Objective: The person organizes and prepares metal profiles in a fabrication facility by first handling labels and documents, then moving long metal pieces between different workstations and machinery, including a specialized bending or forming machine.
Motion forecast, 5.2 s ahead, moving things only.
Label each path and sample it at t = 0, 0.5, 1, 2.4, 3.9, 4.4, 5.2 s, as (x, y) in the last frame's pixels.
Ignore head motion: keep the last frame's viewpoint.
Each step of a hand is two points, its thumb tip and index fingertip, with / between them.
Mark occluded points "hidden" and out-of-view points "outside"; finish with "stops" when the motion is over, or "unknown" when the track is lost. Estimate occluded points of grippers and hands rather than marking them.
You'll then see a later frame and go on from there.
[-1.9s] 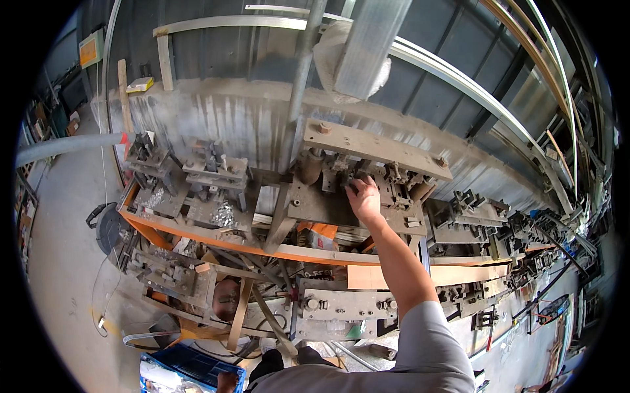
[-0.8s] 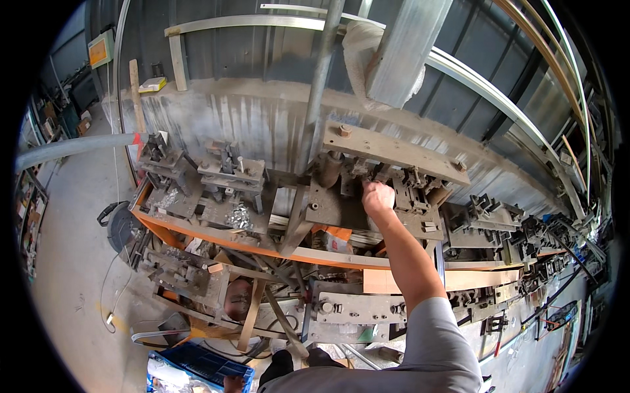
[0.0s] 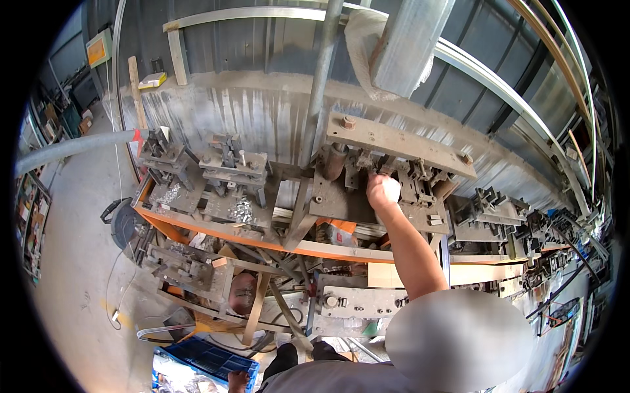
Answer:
dark brown curved metal profile: (446, 270) (446, 270) (446, 270) (446, 270) (440, 370) (442, 366) (521, 341)
left hand: (244, 373)/(246, 376) (242, 370)/(244, 373) (235, 362)/(238, 365) (236, 366)/(238, 369) (260, 357)/(257, 360) (290, 363)/(286, 364) (430, 366)/(428, 367)
right hand: (371, 180)/(371, 182) (368, 200)/(367, 195) (382, 238)/(384, 235) (354, 195)/(359, 178) (429, 382)/(436, 380) (436, 382)/(437, 381) outside

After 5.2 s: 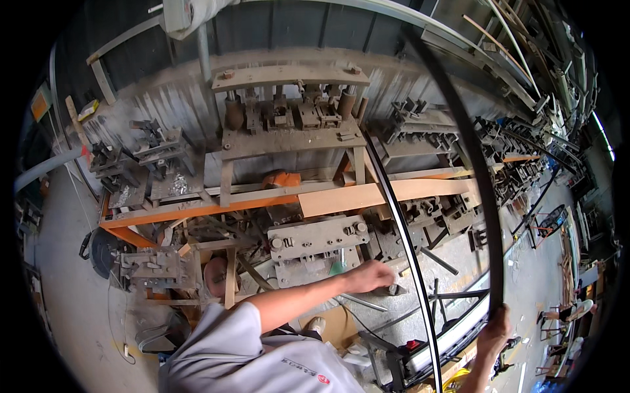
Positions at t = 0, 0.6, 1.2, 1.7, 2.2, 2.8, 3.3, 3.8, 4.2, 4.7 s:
dark brown curved metal profile: (494, 236) (384, 318) (320, 326) (301, 288) (302, 281) (306, 277) (308, 273) (306, 272) (304, 272) (304, 260)
left hand: (392, 281)/(392, 284) (373, 234)/(397, 247) (292, 221)/(306, 230) (281, 204)/(294, 209) (284, 205)/(294, 209) (282, 204)/(292, 209) (282, 204)/(292, 209) (281, 202)/(290, 207) (281, 202)/(290, 206) (280, 196)/(290, 201)
right hand: (501, 313)/(498, 309) outside outside outside outside outside outside outside outside outside

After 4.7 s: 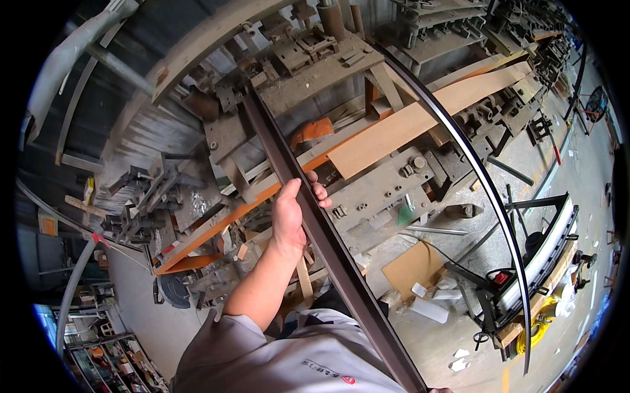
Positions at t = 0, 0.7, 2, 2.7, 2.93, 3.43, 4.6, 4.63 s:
dark brown curved metal profile: (351, 283) (356, 290) (355, 225) (369, 293) (374, 322) (388, 326) (392, 334) (394, 334)
grey steel pipe press lever: (114, 63) (114, 63) (138, 80) (83, 116) (32, 204) hidden hidden hidden
left hand: (298, 178)/(314, 178) (292, 161)/(306, 162) (101, 65)/(108, 59) (62, 106)/(72, 85) unknown
right hand: outside (423, 382)/(417, 387) (404, 367)/(419, 349) (396, 376)/(403, 357) (391, 380)/(401, 360) (397, 374)/(407, 354) stops

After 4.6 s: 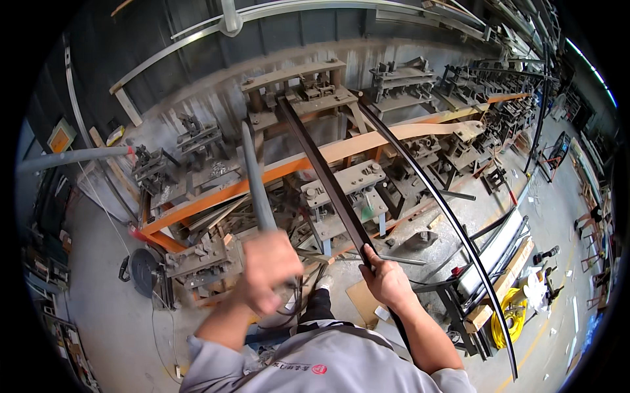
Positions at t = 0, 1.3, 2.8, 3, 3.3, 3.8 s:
dark brown curved metal profile: (358, 236) (380, 277) (370, 252) stops
dark brown curved metal profile: (455, 224) (455, 224) (430, 201) (457, 195) (425, 214) (373, 229)
grey steel pipe press lever: (256, 182) (209, 76) hidden (212, 58) (202, 58) (204, 57)
left hand: (281, 295)/(294, 273) (133, 4)/(144, 8) unknown
right hand: (366, 269)/(370, 248) (393, 330)/(396, 312) (446, 210)/(449, 205) (472, 213)/(476, 207) (454, 281)/(458, 274) (412, 332)/(407, 328)

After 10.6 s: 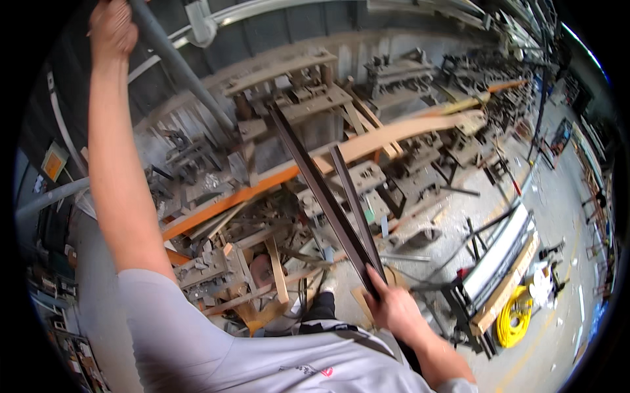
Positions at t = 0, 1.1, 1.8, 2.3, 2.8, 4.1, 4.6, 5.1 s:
dark brown curved metal profile: (360, 218) (360, 218) (360, 218) (419, 308) (413, 271) (491, 348) (495, 373) (539, 382)
dark brown curved metal profile: (352, 246) (379, 226) (386, 298) (403, 307) (391, 282) (508, 368) outside (535, 376)
grey steel pipe press lever: (182, 71) (206, 52) (206, 52) (206, 52) hidden hidden hidden hidden
left hand: outside (310, 137)/(315, 136) (364, 237)/(390, 268) (373, 216)/(394, 241) (358, 239)/(351, 243) (567, 292)/(567, 277) unknown
right hand: (369, 299)/(376, 269) (398, 342)/(404, 325) (405, 373)/(408, 373) (407, 367)/(417, 357) (416, 352)/(423, 352) (486, 368)/(504, 367) outside outside

